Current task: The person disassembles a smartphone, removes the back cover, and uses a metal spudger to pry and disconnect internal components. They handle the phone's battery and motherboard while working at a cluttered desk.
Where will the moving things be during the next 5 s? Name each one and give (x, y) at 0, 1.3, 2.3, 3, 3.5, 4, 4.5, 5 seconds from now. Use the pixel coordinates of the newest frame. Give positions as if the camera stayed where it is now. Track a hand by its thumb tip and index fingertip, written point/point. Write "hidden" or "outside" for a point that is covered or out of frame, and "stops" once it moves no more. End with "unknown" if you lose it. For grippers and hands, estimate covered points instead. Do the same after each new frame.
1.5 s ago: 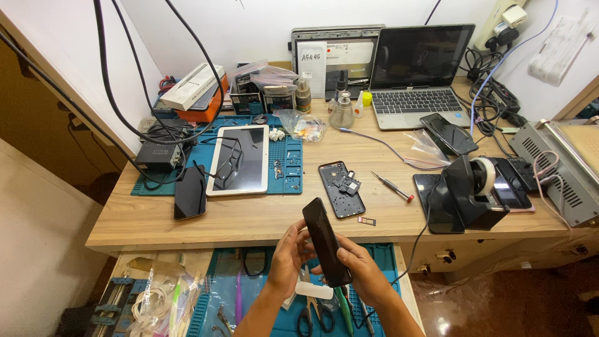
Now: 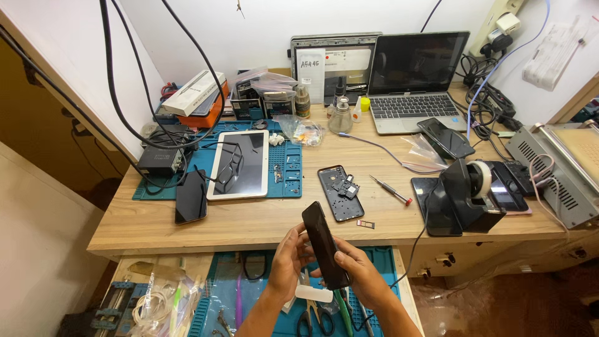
opened smartphone with exposed battery: (326, 245) (325, 246) (276, 240) (278, 243) (293, 246) (322, 266) stops
left hand: (294, 232)/(312, 222) (295, 231)/(313, 222) (277, 236)/(281, 214) (277, 238)/(279, 217) (263, 230)/(310, 226) (309, 247)/(339, 263) stops
right hand: (334, 253)/(319, 238) (333, 254)/(319, 240) (310, 273)/(313, 258) (313, 269)/(314, 268) (324, 261)/(324, 250) (331, 252)/(328, 248) stops

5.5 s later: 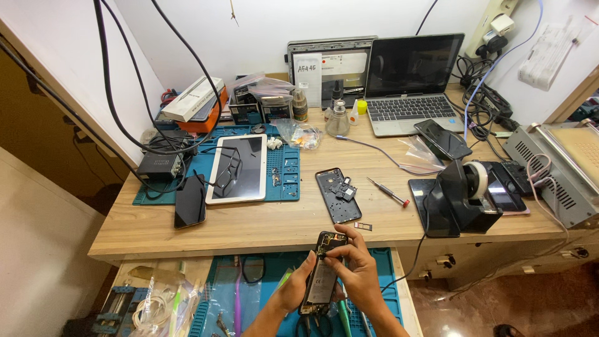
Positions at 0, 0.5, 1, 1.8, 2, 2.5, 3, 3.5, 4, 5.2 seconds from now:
opened smartphone with exposed battery: (323, 273) (280, 245) (314, 246) (327, 292) (328, 292) (330, 296) (329, 296) (326, 299) (327, 299) (323, 282)
left hand: (313, 253)/(345, 277) (259, 250)/(283, 217) (240, 247)/(299, 227) (331, 265)/(328, 265) (334, 267)/(328, 265) (339, 273)/(334, 269) (337, 271)/(332, 269) (338, 279)/(332, 277) (338, 274)/(332, 273) (325, 258)/(327, 246)
right hand: (327, 259)/(328, 259) (313, 277)/(323, 235) (341, 264)/(365, 210) (327, 258)/(324, 254) (329, 258)/(325, 255) (332, 262)/(333, 261) (331, 261)/(329, 257) (335, 264)/(334, 265) (335, 263)/(336, 265) (345, 247)/(339, 237)

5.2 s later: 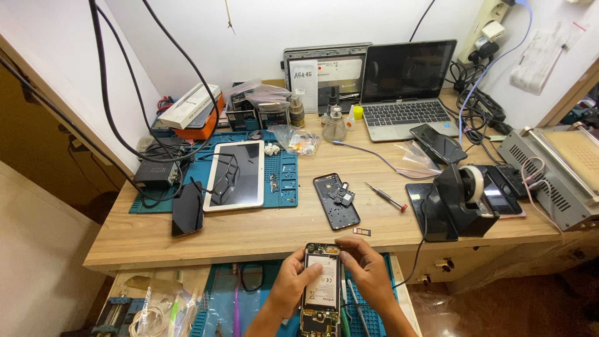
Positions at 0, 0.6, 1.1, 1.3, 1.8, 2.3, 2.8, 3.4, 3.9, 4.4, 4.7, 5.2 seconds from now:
opened smartphone with exposed battery: (321, 288) (317, 287) (281, 267) (270, 262) (280, 265) (288, 269) (299, 270) (307, 270) (309, 273) (310, 273) stops
curved metal tweezers: (343, 290) (343, 290) (343, 290) (343, 290) (345, 281) (351, 271) (367, 241) (350, 242) stops
left hand: (322, 265)/(324, 252) (319, 262)/(322, 252) (278, 242)/(281, 234) (264, 239)/(267, 233) (275, 241)/(277, 235) (285, 244)/(288, 237) (298, 248)/(301, 239) (307, 252)/(309, 246) (310, 255)/(312, 247) (312, 256)/(314, 249) stops
right hand: (343, 253)/(336, 242) (340, 255)/(335, 245) (390, 192)/(385, 201) (355, 246)/(351, 241) (344, 284)/(357, 288) (354, 281)/(358, 287) (361, 239)/(359, 237) (340, 239)/(338, 235) (343, 239)/(342, 235) (342, 240)/(341, 236) (345, 240)/(344, 236) (344, 243)/(345, 240)

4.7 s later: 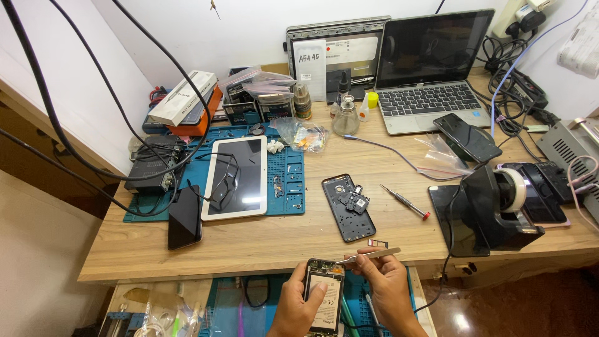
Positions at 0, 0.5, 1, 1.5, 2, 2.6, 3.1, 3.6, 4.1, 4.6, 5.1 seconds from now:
opened smartphone with exposed battery: (324, 302) (325, 303) (324, 304) (326, 306) (329, 307) (323, 303) (324, 303) (327, 306) (327, 306) (326, 305) (275, 289)
curved metal tweezers: (368, 256) (370, 261) (369, 258) (368, 257) (370, 260) (361, 267) (385, 259) (380, 260) (375, 264) (383, 274) (348, 289)
left hand: (326, 281)/(327, 266) (326, 281)/(328, 270) (327, 283)/(328, 268) (331, 285)/(330, 271) (331, 284)/(333, 269) (319, 272)/(327, 266) (321, 274)/(326, 271) (328, 278)/(328, 268) (328, 281)/(327, 271) (323, 276)/(326, 265) (263, 259)/(265, 254)
right hand: (360, 258)/(359, 251) (359, 263)/(360, 259) (363, 259)/(361, 253) (363, 257)/(362, 254) (363, 259)/(362, 254) (352, 269)/(352, 262) (378, 257)/(376, 251) (372, 260)/(369, 255) (364, 265)/(363, 259) (373, 275)/(371, 268) (349, 296)/(348, 286)

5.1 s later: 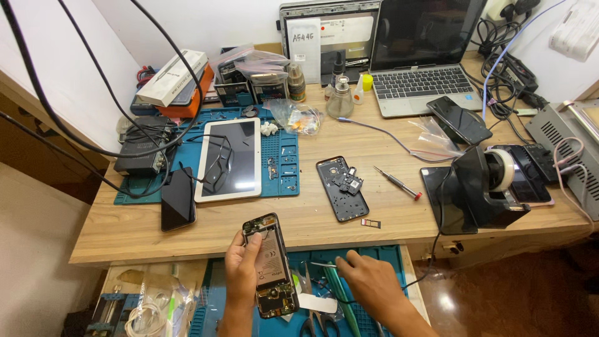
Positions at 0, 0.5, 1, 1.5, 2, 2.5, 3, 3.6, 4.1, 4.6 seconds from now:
opened smartphone with exposed battery: (271, 266) (289, 270) (300, 274) (306, 276) (314, 276) (316, 274) stops
metal spudger with gray handle: (365, 288) (365, 286) (374, 271) (378, 271) (406, 244) (360, 264) (361, 270) (378, 228) (378, 267) (363, 275)
left hand: (258, 237)/(260, 232) (282, 242)/(283, 236) (294, 243)/(298, 240) (303, 246)/(305, 240) (310, 249)/(312, 244) (311, 249)/(313, 239) (315, 250)/(317, 241) (310, 247)/(313, 243) stops
right hand: (342, 273)/(341, 263) (362, 293)/(370, 276) (370, 279)/(373, 277) (367, 271)/(371, 266) (368, 250)/(364, 242) (327, 250)/(327, 245) (329, 253)/(332, 252) (386, 241)/(371, 217) (349, 258)/(345, 244) (335, 260)/(334, 252)

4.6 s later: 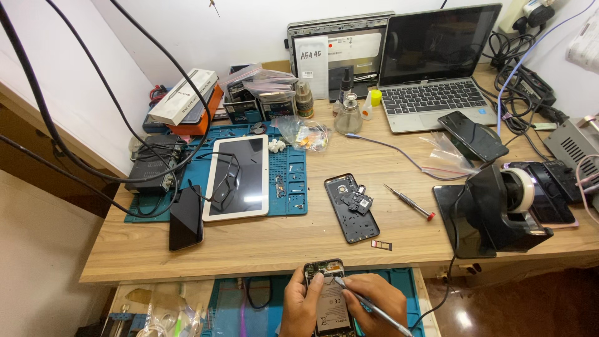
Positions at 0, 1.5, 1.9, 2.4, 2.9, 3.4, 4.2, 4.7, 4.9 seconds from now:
metal spudger with gray handle: (376, 309) (380, 290) (375, 301) (380, 285) (381, 294) (376, 315) (381, 290) (384, 302) (379, 308)
right hand: (346, 291)/(345, 282) (351, 281)/(347, 280) (344, 288)/(340, 283) (352, 279)/(346, 275) (349, 285)/(344, 281) (343, 295)/(341, 287) (353, 283)/(347, 283) (354, 288)/(349, 284) (348, 291)/(343, 285)

